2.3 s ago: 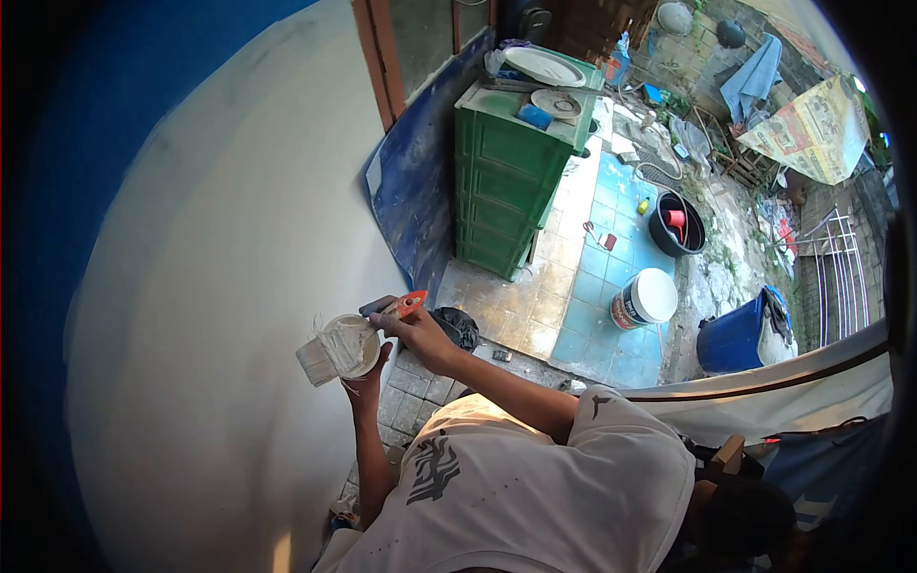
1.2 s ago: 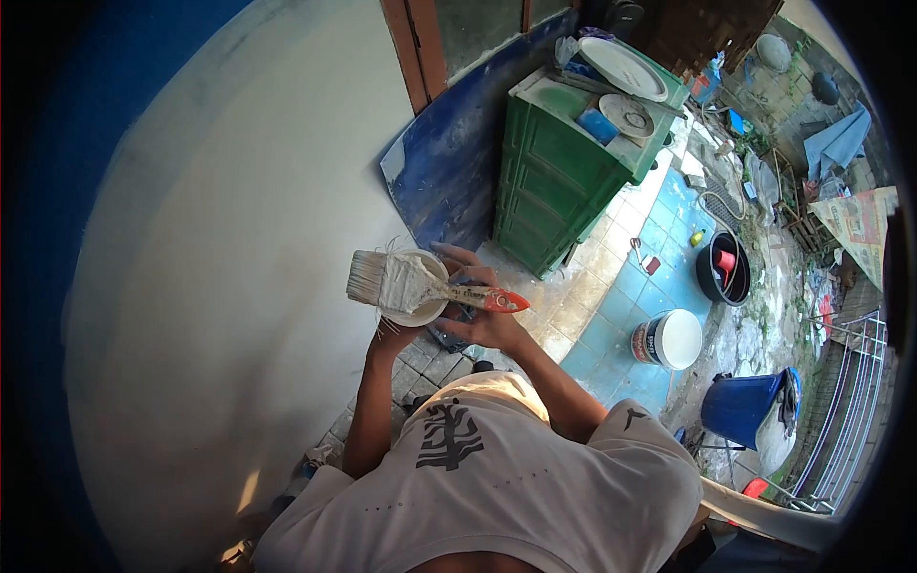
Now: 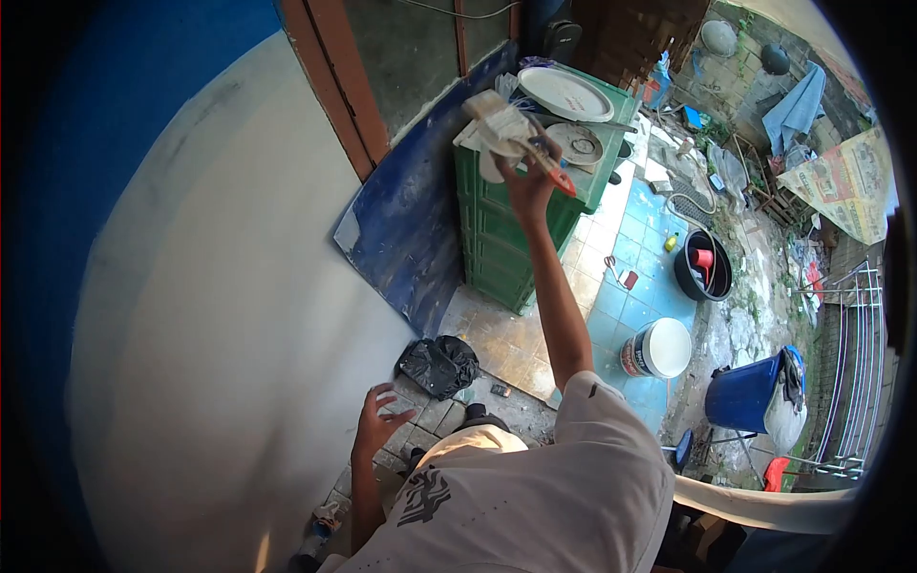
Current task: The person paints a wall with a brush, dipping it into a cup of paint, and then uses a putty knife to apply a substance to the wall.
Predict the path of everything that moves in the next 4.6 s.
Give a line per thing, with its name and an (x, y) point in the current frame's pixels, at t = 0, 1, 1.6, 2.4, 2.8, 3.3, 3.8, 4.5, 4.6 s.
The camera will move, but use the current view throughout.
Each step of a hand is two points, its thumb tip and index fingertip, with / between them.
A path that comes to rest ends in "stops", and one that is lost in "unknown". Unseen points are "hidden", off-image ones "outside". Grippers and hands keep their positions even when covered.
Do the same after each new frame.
paintbrush with red-tipped handle: (516, 138) (525, 111) stops
white paint cup: (497, 160) (516, 129) stops
left hand: (415, 416)/(390, 384) (402, 423)/(384, 406) (399, 423)/(380, 404) (388, 418)/(369, 404) (377, 427)/(361, 420) (376, 427)/(366, 422) (345, 432)/(331, 425) (344, 482)/(339, 480) (330, 472)/(327, 468)
right hand: (491, 157)/(528, 131) (507, 116)/(536, 103) (509, 123)/(539, 104) (540, 218)/(564, 205) (473, 320)/(482, 320) (432, 369)/(433, 357) (383, 359)/(378, 351) (453, 380)/(465, 379) (426, 375)/(437, 377)

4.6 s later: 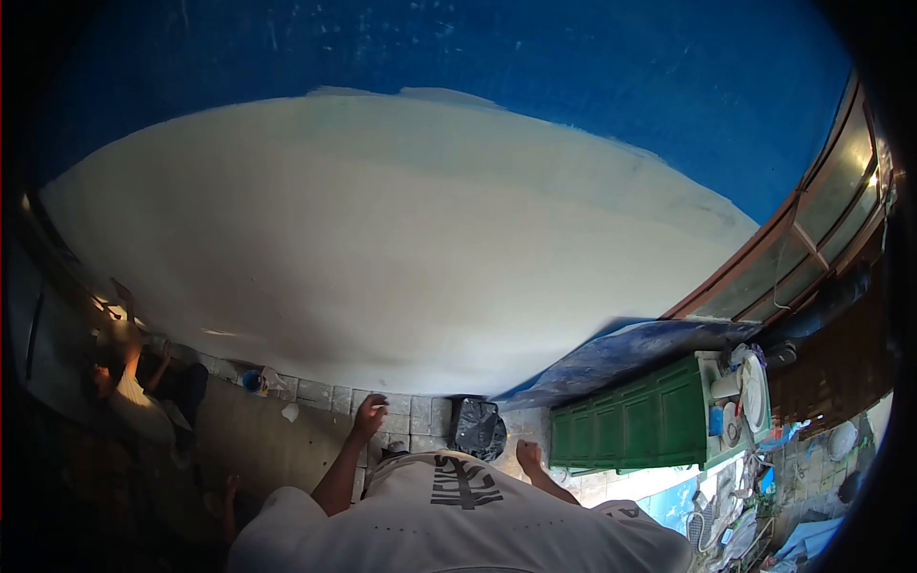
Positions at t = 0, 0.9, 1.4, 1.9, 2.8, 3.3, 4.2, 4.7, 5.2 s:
left hand: (385, 406)/(385, 400) (389, 374)/(392, 412) (391, 382)/(390, 408) (330, 340)/(378, 359) (437, 371)/(474, 408) (449, 351)/(482, 355) (544, 405)/(544, 402) (546, 418)/(548, 423) (544, 454)/(556, 448)
right hand: (518, 440)/(517, 449) (405, 345)/(381, 359) (388, 350)/(354, 372) (449, 316)/(407, 351) (408, 388)/(398, 381) (460, 397)/(459, 394) (530, 440)/(536, 434) (492, 435)/(495, 436) (473, 429)/(481, 420)

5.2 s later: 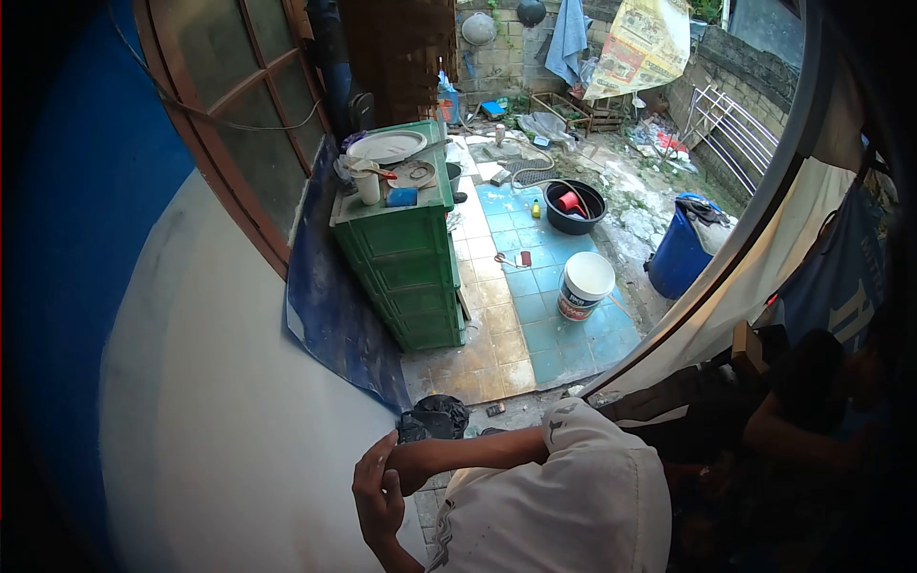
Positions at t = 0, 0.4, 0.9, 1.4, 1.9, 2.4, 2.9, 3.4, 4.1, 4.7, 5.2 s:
left hand: (393, 466)/(393, 439) (406, 463)/(414, 429) (344, 482)/(363, 434) (353, 452)/(366, 417) (356, 434)/(364, 413) (429, 512)/(426, 510) (375, 477)/(369, 474) (407, 496)/(396, 496) (375, 504)/(363, 502) (377, 483)/(390, 499) (379, 479)/(385, 472)
right hand: (397, 498)/(389, 489) (392, 502)/(375, 497) (410, 502)/(402, 497) (409, 475)/(402, 472) (412, 401)/(411, 394) (462, 379)/(477, 381) (410, 401)/(412, 402) (483, 391)/(487, 383) (388, 421)/(400, 422) (420, 412)/(429, 404) (456, 391)/(466, 380)

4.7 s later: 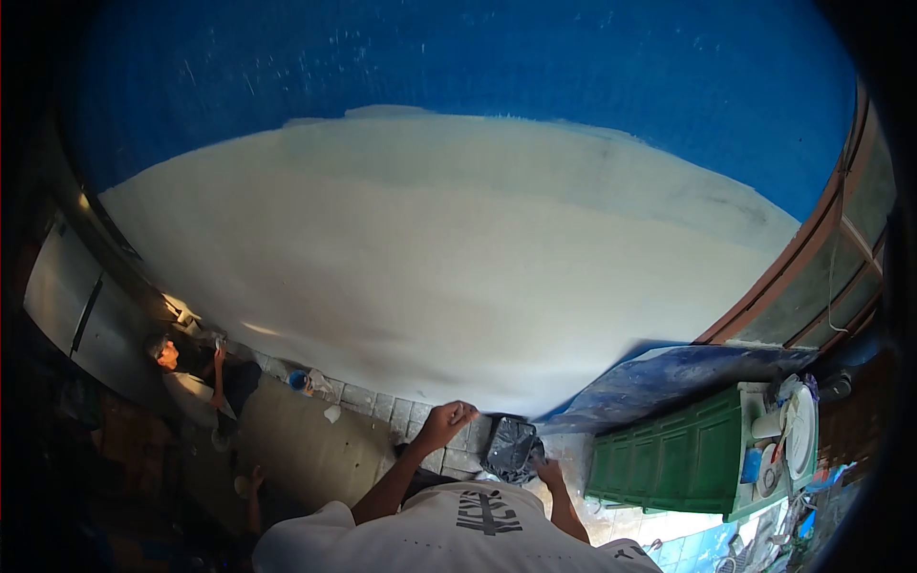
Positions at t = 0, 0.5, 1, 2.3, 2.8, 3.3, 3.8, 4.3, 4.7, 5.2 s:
blue plastic putty scraper: (751, 466) (751, 466) (751, 466) (751, 466) (751, 466) (751, 466) (751, 466) (752, 464) (749, 488) (665, 441)
left hand: (473, 415)/(453, 422) (476, 418)/(482, 425) (459, 430)/(460, 447) (479, 425)/(474, 411) (482, 424)/(488, 418) (487, 430)/(488, 416) (496, 433)/(501, 419) (511, 432)/(516, 417) (488, 434)/(490, 419) (498, 444)/(502, 427)
right hand: (532, 457)/(538, 466) (541, 495)/(549, 505) (545, 471)/(546, 479) (542, 435)/(545, 432) (531, 436)/(536, 432) (541, 441)/(548, 438) (665, 478)/(665, 477) (749, 471)/(752, 485) (745, 495)/(744, 495) (658, 460)/(668, 443)

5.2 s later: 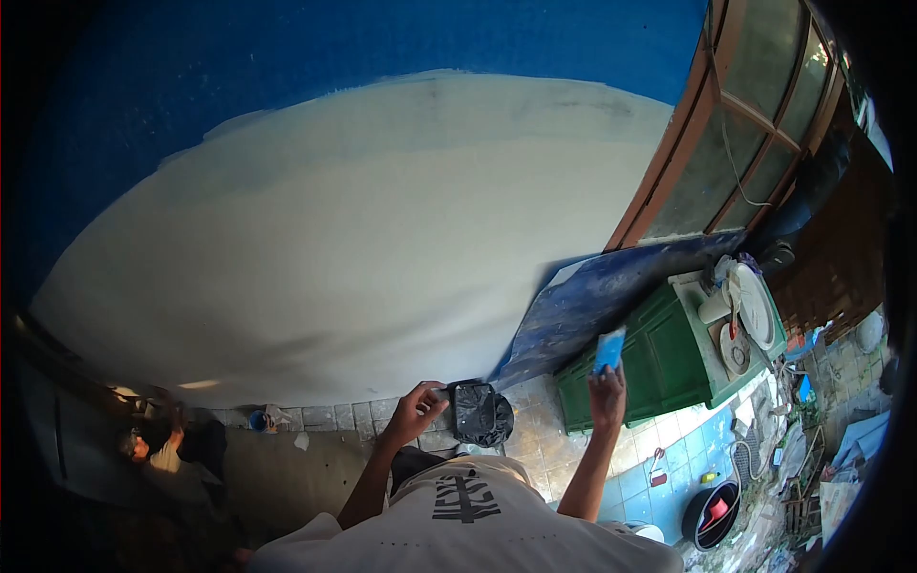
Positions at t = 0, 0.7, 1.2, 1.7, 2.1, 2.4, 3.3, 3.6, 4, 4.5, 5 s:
blue plastic putty scraper: (609, 351) (451, 364) (459, 363) (528, 387) (533, 384) (563, 367) (570, 414) (563, 399) (522, 399) (556, 409) (505, 430)
left hand: (444, 405)/(442, 388) (419, 389)/(419, 378) (448, 372)/(446, 370) (512, 388)/(509, 385) (519, 385)/(515, 383) (499, 373)/(500, 369) (471, 382)/(476, 384) (476, 386)/(480, 387) (500, 403)/(501, 399) (483, 411)/(487, 409) (496, 415)/(498, 412)
right hand: (610, 370)/(614, 352) (460, 366)/(462, 345) (503, 365)/(513, 347) (539, 399)/(551, 387) (547, 396)/(546, 389) (569, 389)/(566, 386) (571, 418)/(579, 409) (573, 415)/(576, 406) (541, 414)/(541, 399) (563, 430)/(568, 417) (517, 447)/(526, 431)

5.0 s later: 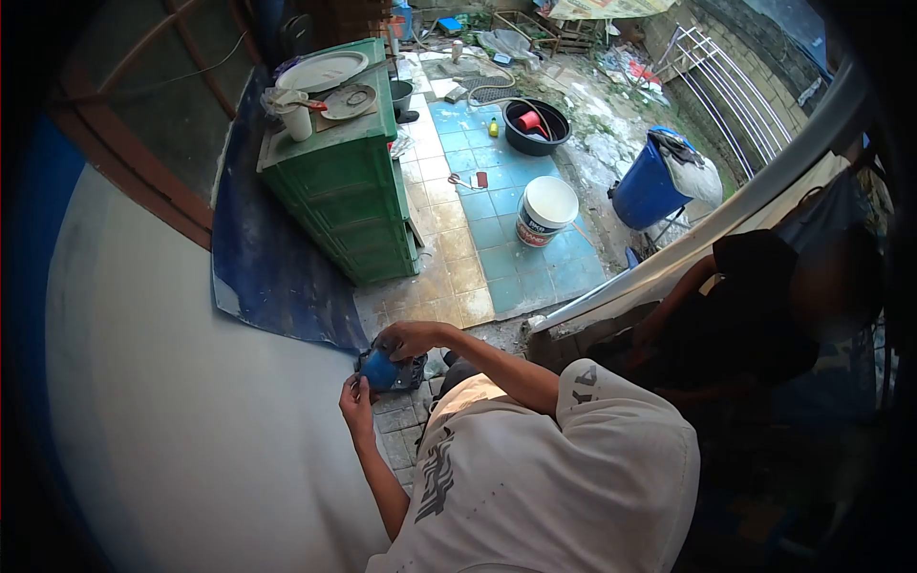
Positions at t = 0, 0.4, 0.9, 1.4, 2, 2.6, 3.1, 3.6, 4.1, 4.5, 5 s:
blue plastic putty scraper: (378, 368) (367, 344) (354, 315) (341, 342) (338, 373) (326, 375) (339, 368) (335, 368) (320, 376) (317, 382) (319, 387)
left hand: (362, 378)/(361, 374) (354, 345)/(349, 347) (338, 323)/(336, 325) (324, 349)/(324, 352) (322, 381)/(320, 382) (311, 388)/(312, 388) (323, 375)/(319, 377) (323, 377)/(319, 379) (318, 390)/(315, 384) (311, 396)/(308, 390) (311, 402)/(307, 396)
right hand: (394, 359)/(378, 347) (450, 324)/(449, 319) (418, 299)/(418, 302) (375, 333)/(376, 336) (360, 379)/(362, 377) (329, 349)/(329, 356) (335, 341)/(341, 342) (337, 344)/(333, 338) (320, 346)/(318, 342) (317, 357)/(315, 355) (317, 360)/(318, 357)

